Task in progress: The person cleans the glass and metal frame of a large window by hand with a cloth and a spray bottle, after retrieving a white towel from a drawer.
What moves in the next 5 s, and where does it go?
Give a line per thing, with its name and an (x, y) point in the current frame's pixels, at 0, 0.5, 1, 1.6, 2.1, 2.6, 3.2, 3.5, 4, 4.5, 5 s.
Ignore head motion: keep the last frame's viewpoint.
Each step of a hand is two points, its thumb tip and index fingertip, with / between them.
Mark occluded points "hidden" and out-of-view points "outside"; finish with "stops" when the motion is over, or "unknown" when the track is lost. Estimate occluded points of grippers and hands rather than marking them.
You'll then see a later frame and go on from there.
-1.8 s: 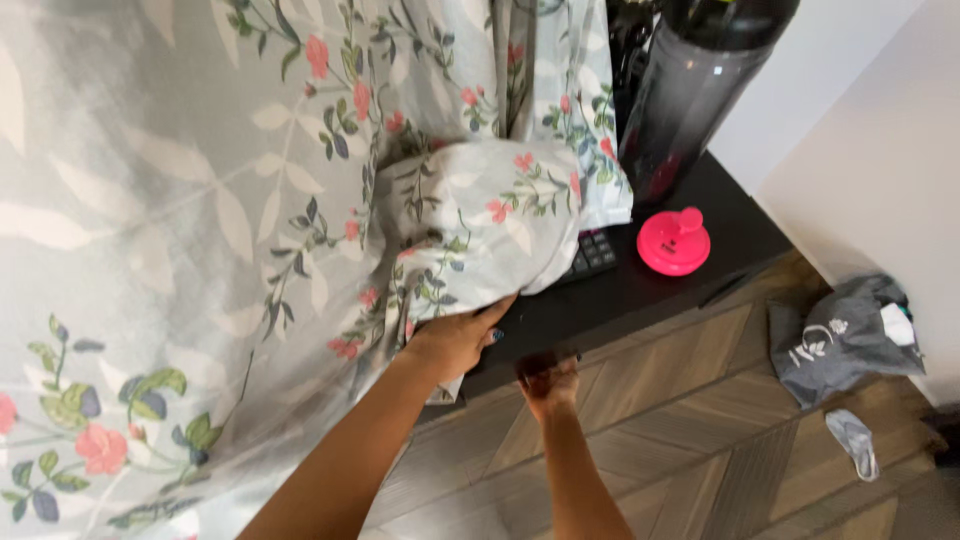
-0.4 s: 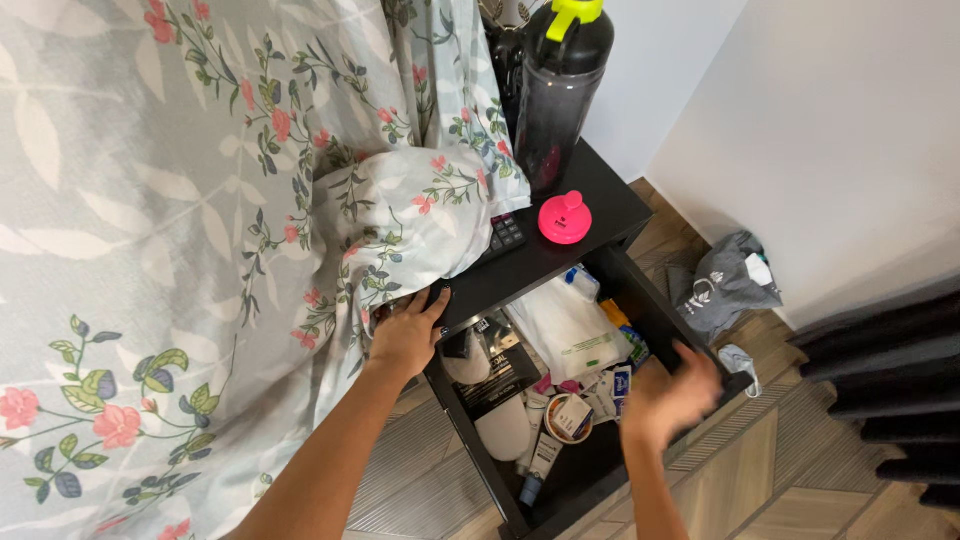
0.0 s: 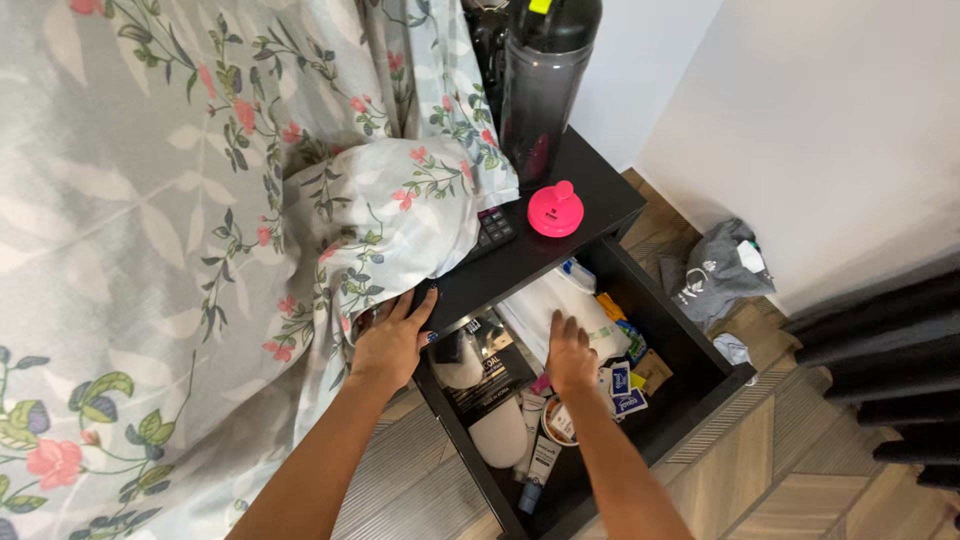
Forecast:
black nightstand drawer: (578, 393) (578, 393) (517, 386) (503, 350) (503, 350) hidden hidden hidden hidden hidden hidden
white plastic pack of tissues: (558, 318) (599, 341) (637, 307) (729, 395) outside hidden hidden hidden hidden hidden hidden
left hand: (427, 336)/(433, 291) (558, 466)/(582, 429) (529, 485)/(568, 475) (644, 376)/(631, 359) outside unknown
right hand: (565, 351)/(563, 309) (630, 353)/(639, 349) (679, 355)/(682, 342) (767, 481)/(753, 441) outside unknown

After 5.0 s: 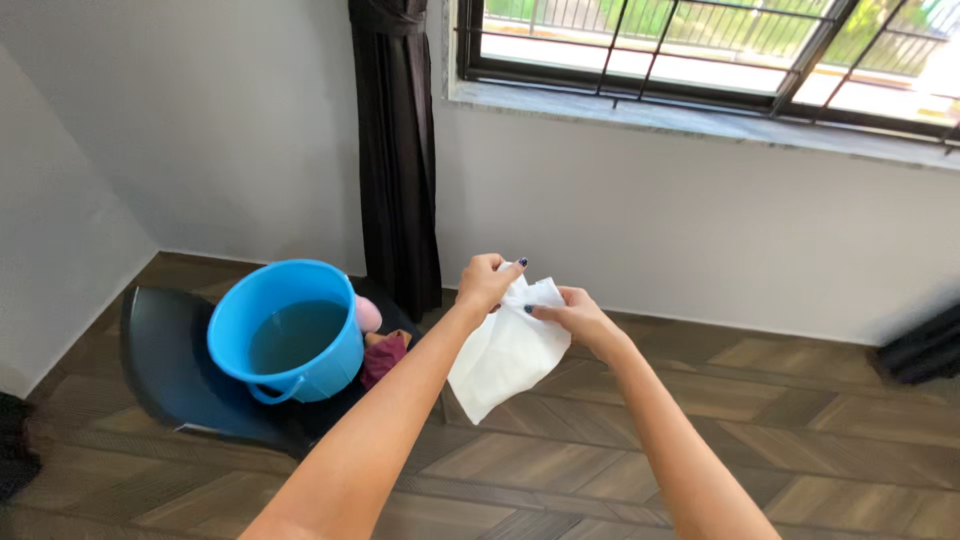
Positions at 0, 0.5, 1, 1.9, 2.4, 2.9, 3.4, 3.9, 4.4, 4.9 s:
white plastic pack of tissues: (507, 345) (529, 284) (510, 307) (498, 303) (508, 285) (517, 294) (520, 292) (529, 282) (544, 293) (608, 316)
left hand: (522, 262)/(509, 282) (528, 227)/(515, 247) (521, 255)/(511, 268) (488, 337)/(489, 311) (502, 310)/(505, 302) (503, 306)/(507, 292) (506, 298)/(508, 282) (512, 297)/(514, 280) (525, 301)/(529, 290) (582, 322)/(587, 307)
right hand: (533, 312)/(533, 301) (544, 255)/(536, 248) (524, 298)/(511, 290) (527, 289)/(524, 280) (536, 259)/(521, 257) (536, 283)/(527, 285) (541, 286)/(529, 281) (537, 285)/(543, 280) (556, 306)/(549, 290) (615, 299)/(619, 297)

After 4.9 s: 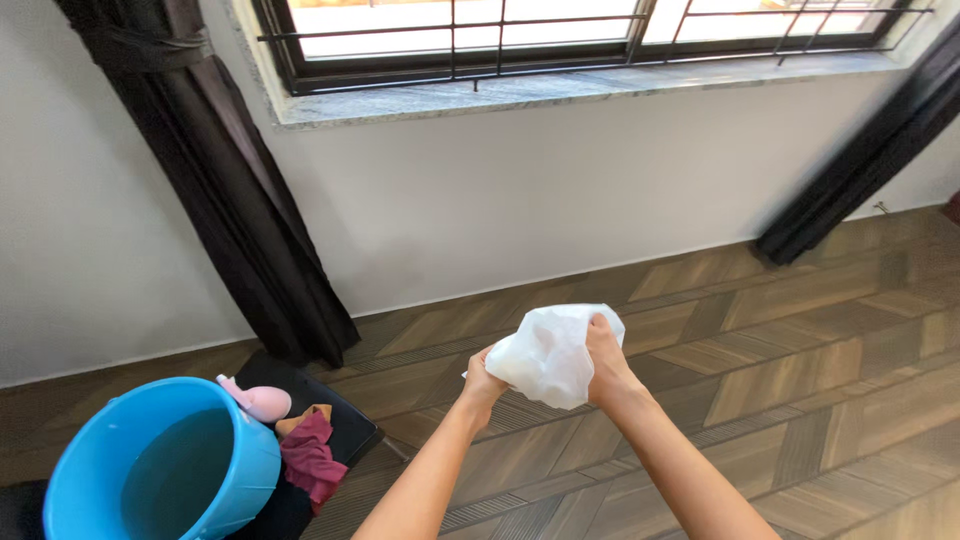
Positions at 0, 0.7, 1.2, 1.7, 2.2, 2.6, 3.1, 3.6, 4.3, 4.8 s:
white plastic pack of tissues: (550, 353) (635, 318) (648, 319) (699, 303) (728, 292) (709, 287) (687, 280) (667, 294) (479, 397) (477, 415)
white tissue sheet: hidden hidden hidden hidden hidden hidden (777, 278) (854, 264) (560, 447) (523, 472)
left hand: (524, 365)/(525, 346) (583, 334)/(585, 310) (598, 317)/(595, 289) (627, 258)/(669, 269) (637, 245)/(679, 263) (607, 266)/(643, 255) (602, 273)/(634, 256) (583, 281)/(611, 264) (428, 373)/(457, 389) (464, 408)/(452, 383)
right hand: (554, 333)/(557, 326) (622, 304)/(613, 299) (635, 314)/(635, 307) (669, 304)/(671, 287) (698, 304)/(705, 283) (725, 300)/(726, 290) (758, 278)/(776, 258) (952, 236)/(947, 232) (507, 376)/(498, 384) (504, 404)/(497, 394)

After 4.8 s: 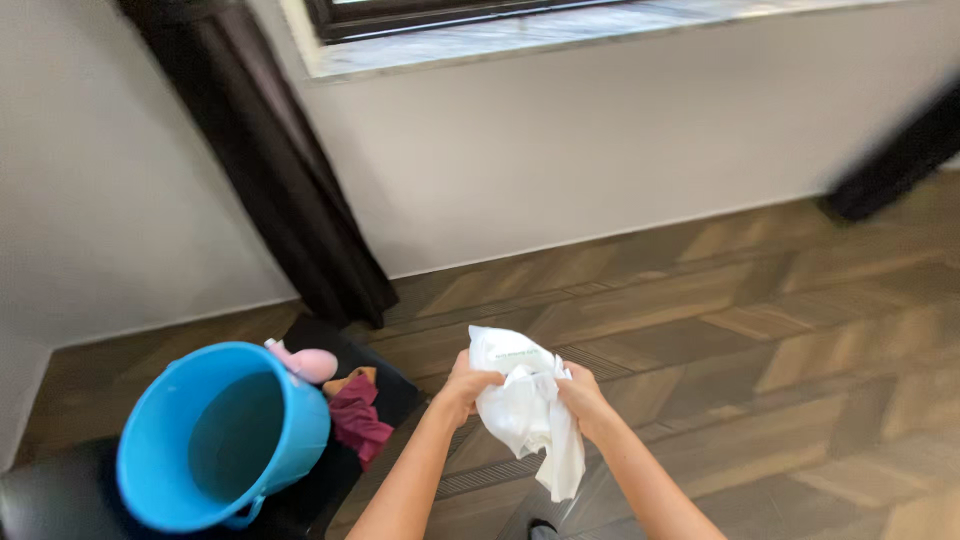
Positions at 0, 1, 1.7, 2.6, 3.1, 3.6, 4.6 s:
white plastic pack of tissues: (516, 390) outside outside outside hidden hidden hidden
white tissue sheet: (561, 453) outside outside outside outside outside (902, 218)
left hand: (504, 381)/(495, 353) outside outside outside outside (925, 331)/(906, 325) (887, 194)/(877, 176)
right hand: (547, 381)/(541, 371) outside outside outside outside outside (935, 223)/(931, 216)

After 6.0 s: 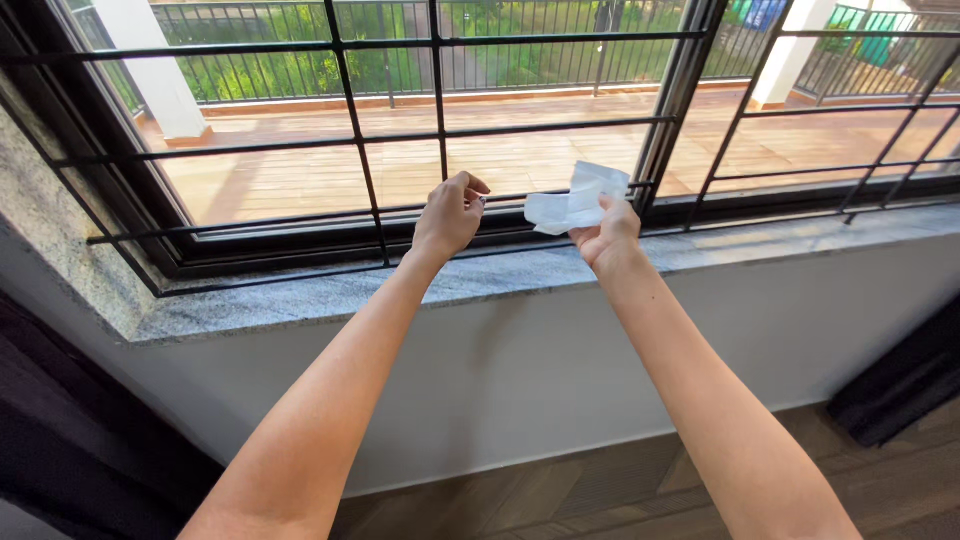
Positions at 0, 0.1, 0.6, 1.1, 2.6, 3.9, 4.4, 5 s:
white tissue sheet: (579, 201) (589, 170) (598, 83) (597, 73) (480, 63) (527, 224) (584, 77) (467, 189)
left hand: (480, 200)/(481, 194) (475, 164)/(477, 159) (474, 57)/(486, 40) (476, 46)/(486, 27) (460, 42)/(459, 20) (460, 40)/(457, 16) (465, 39)/(468, 24) (348, 112)/(357, 83)
right hand: (603, 197)/(593, 189) (611, 165)/(604, 156) (593, 92)/(610, 88) (595, 84)/(629, 77) (452, 107)/(439, 67) (543, 212)/(530, 229) (589, 91)/(558, 75) (461, 201)/(468, 179)

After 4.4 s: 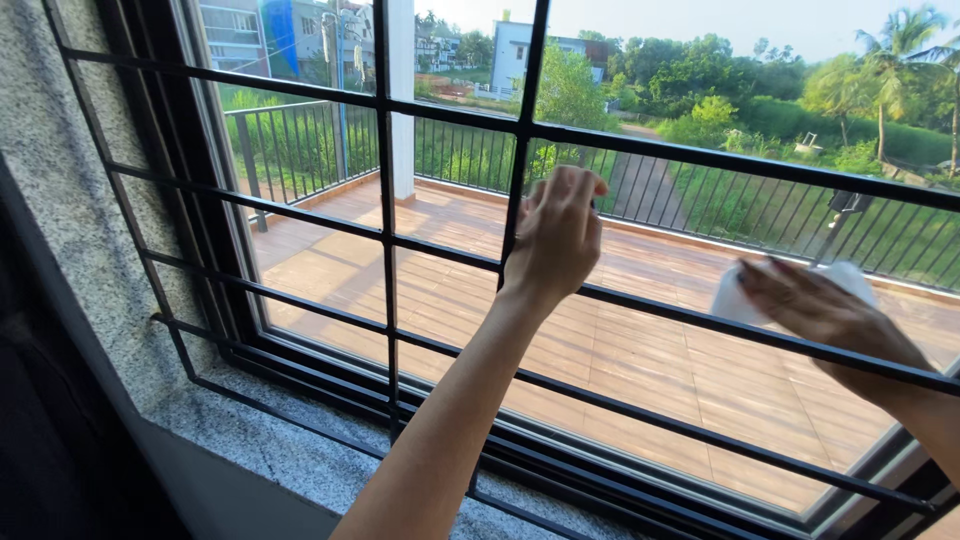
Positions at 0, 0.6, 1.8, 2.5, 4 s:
white tissue sheet: (780, 297) (527, 398) hidden (361, 370) (319, 14)
left hand: (586, 208)/(597, 191) (396, 264)/(411, 238) (334, 238)/(334, 213) (321, 241)/(321, 212) (240, 84)/outside
right hand: (783, 316)/(730, 282) (514, 411)/(536, 383) (353, 323)/(350, 294) (378, 369)/(359, 351) (319, 58)/(281, 15)

